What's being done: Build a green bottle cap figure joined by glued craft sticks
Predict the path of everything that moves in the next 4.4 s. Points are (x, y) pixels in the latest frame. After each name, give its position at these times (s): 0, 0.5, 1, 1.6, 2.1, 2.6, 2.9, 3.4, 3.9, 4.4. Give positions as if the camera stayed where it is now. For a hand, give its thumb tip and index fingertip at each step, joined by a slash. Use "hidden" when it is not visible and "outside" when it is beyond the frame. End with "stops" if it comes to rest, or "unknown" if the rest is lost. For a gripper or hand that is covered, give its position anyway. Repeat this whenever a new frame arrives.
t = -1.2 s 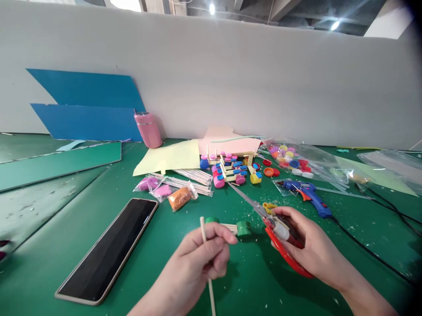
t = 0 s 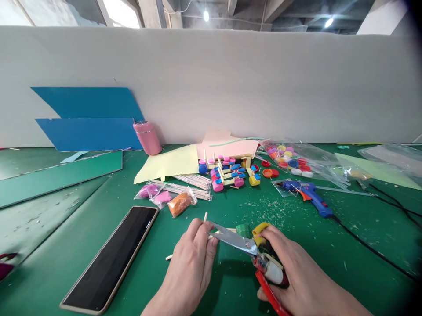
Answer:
red and yellow handled scissors: (262, 258) (265, 260) (265, 261) (267, 264) (272, 254) (269, 257) (269, 257) (270, 264) stops
long wooden stick: (193, 246) (194, 247) (191, 253) (195, 251) (200, 252) (199, 249) (199, 247) (196, 249) stops
short wooden stick piece: (205, 219) (207, 221) (209, 226) (213, 228) (216, 226) stops
left hand: (213, 236)/(220, 234) (214, 239)/(222, 235) (216, 239)/(218, 254) (218, 244)/(220, 262) (221, 244)/(226, 255) (218, 241)/(224, 255) (218, 242)/(222, 257) (215, 246)/(219, 262) stops
right hand: (262, 285)/(257, 238) (262, 285)/(258, 252) (258, 279)/(266, 268) (259, 284)/(270, 270) (263, 272)/(274, 259) (261, 275)/(268, 256) (262, 278)/(269, 260) (258, 283)/(270, 269) (256, 279)/(269, 272) (256, 273)/(266, 269)

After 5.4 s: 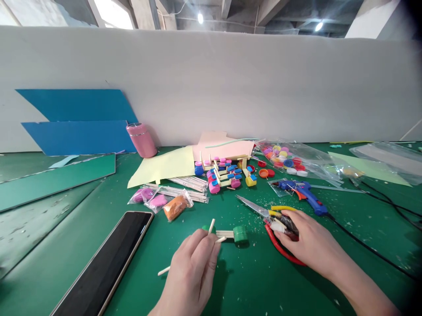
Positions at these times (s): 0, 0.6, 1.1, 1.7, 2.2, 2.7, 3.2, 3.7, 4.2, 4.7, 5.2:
long wooden stick: (191, 255) (221, 286) (234, 267) (234, 280) (239, 283) (239, 278) (233, 268) (233, 267) (236, 270) stops
short wooden stick piece: (212, 226) (245, 248) (243, 226) (250, 253) (247, 250) (246, 244) (234, 235) (233, 235) (237, 237) stops
left hand: (215, 248)/(224, 247) (251, 266)/(253, 290) (236, 231)/(249, 246) (242, 241)/(251, 261) (248, 248)/(257, 268) (251, 248)/(256, 266) (237, 236)/(245, 243) (238, 234)/(247, 243) (242, 238)/(249, 245) stops
right hand: (278, 226)/(278, 214) (263, 259)/(260, 261) (244, 225)/(242, 238) (247, 240)/(252, 251) (244, 243)/(248, 250) (244, 243)/(248, 251) (256, 233)/(250, 240) (251, 245)/(252, 246) (252, 246)/(246, 252) (253, 245)/(249, 251) (249, 245)/(248, 254)

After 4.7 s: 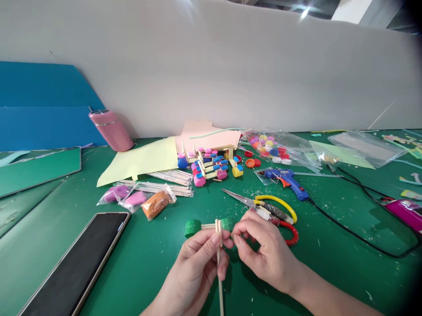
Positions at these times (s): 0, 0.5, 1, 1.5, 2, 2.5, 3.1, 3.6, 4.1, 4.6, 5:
long wooden stick: (220, 269) (220, 268) (220, 269) (219, 278) (219, 275) (220, 275) (221, 273) (222, 267) (224, 274) (225, 281) (225, 278)
short wooden stick piece: (220, 233) (221, 233) (221, 234) (229, 239) (230, 239) (230, 240) (230, 239) (230, 238) (232, 246) (237, 243) (237, 241)
left hand: (224, 232)/(233, 234) (224, 234)/(234, 236) (224, 234)/(233, 238) (237, 244)/(241, 263) (233, 242)/(243, 254) (233, 242)/(239, 264) (235, 241)/(238, 267) (236, 244)/(237, 274) unknown
right hand: (239, 239)/(234, 245) (234, 239)/(233, 248) (240, 234)/(246, 244) (230, 239)/(231, 247) (230, 237)/(233, 245) (229, 238)/(233, 247) (230, 240)/(234, 246) (228, 241)/(233, 246) (228, 241)/(238, 249) (235, 225)/(243, 237) (236, 224)/(243, 236)

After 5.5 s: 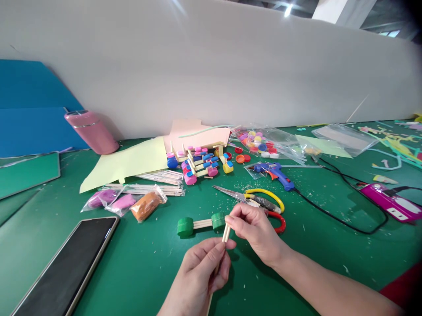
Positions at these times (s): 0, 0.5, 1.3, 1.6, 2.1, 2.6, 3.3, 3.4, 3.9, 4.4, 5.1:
red and yellow handled scissors: (251, 201) (251, 201) (251, 201) (251, 205) (259, 194) (234, 232) (232, 238) (232, 239) (236, 244) stops
long wooden stick: (217, 269) (217, 269) (188, 232) (190, 235) (170, 230) (153, 234) (174, 240) (176, 240) (181, 240) (180, 242) (182, 252)
short wooden stick piece: (228, 233) (227, 234) (221, 257) stops
left hand: (228, 240)/(236, 248) (228, 240)/(236, 249) (195, 221)/(204, 223) (199, 222)/(208, 225) (177, 214)/(190, 212) (166, 224)/(176, 219) (185, 238)/(197, 239) (186, 238)/(197, 242) (188, 243)/(198, 250) (184, 248)/(196, 244) (193, 247)/(194, 260)
right hand: (226, 218)/(234, 229) (226, 217)/(234, 228) (213, 260)/(218, 256) (261, 209)/(253, 196) (261, 202)/(254, 191) (232, 245)/(232, 207) (228, 260)/(232, 210) (228, 260)/(231, 212) (234, 256)/(231, 228) (235, 257)/(231, 229) (234, 258)/(231, 236)

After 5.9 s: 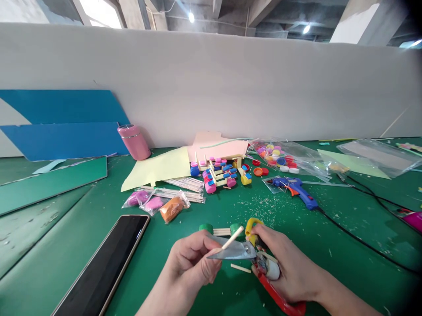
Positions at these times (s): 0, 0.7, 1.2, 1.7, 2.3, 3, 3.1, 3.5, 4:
red and yellow handled scissors: (262, 259) (261, 258) (261, 258) (256, 255) (253, 251) (257, 257) (256, 257) (257, 261) (256, 261)
long wooden stick: (214, 255) (215, 252) (213, 249) (211, 245) stops
left hand: (223, 253)/(223, 264) (220, 248)/(220, 260) (220, 242)/(221, 254) (219, 241)/(220, 253) (215, 238)/(215, 250) (218, 237)/(216, 251) (217, 236)/(214, 251) (216, 234)/(214, 246) (212, 237)/(212, 249)
right hand: (258, 270)/(255, 252) (256, 282)/(252, 248) (257, 268)/(259, 257) (253, 269)/(250, 249) (248, 257)/(251, 247) (252, 267)/(254, 254) (250, 267)/(251, 250) (252, 266)/(256, 256) (247, 272)/(251, 253)

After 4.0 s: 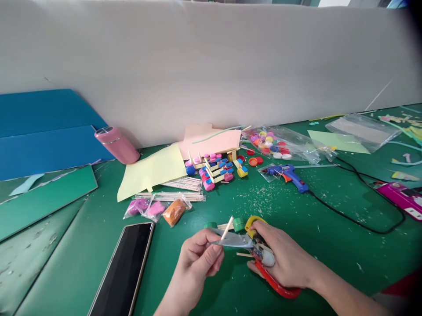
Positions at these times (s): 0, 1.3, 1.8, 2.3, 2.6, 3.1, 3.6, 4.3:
red and yellow handled scissors: (259, 250) (262, 258) (262, 255) (263, 257) (266, 254) (280, 215) stops
long wooden stick: (217, 248) (217, 248) (219, 248) (217, 250) (209, 259) (210, 243) (207, 251) (211, 266)
left hand: (220, 242)/(221, 251) (221, 241)/(223, 253) (222, 241)/(225, 252) (221, 241)/(226, 251) (207, 241)/(215, 251) (218, 235)/(223, 240) (229, 250)/(233, 253) (228, 258)/(232, 250)
right hand: (252, 261)/(254, 245) (254, 272)/(260, 255) (255, 271)/(262, 254) (255, 273)/(262, 255) (259, 273)/(263, 250) (285, 222)/(284, 204) (241, 249)/(235, 249) (239, 253)/(241, 263)

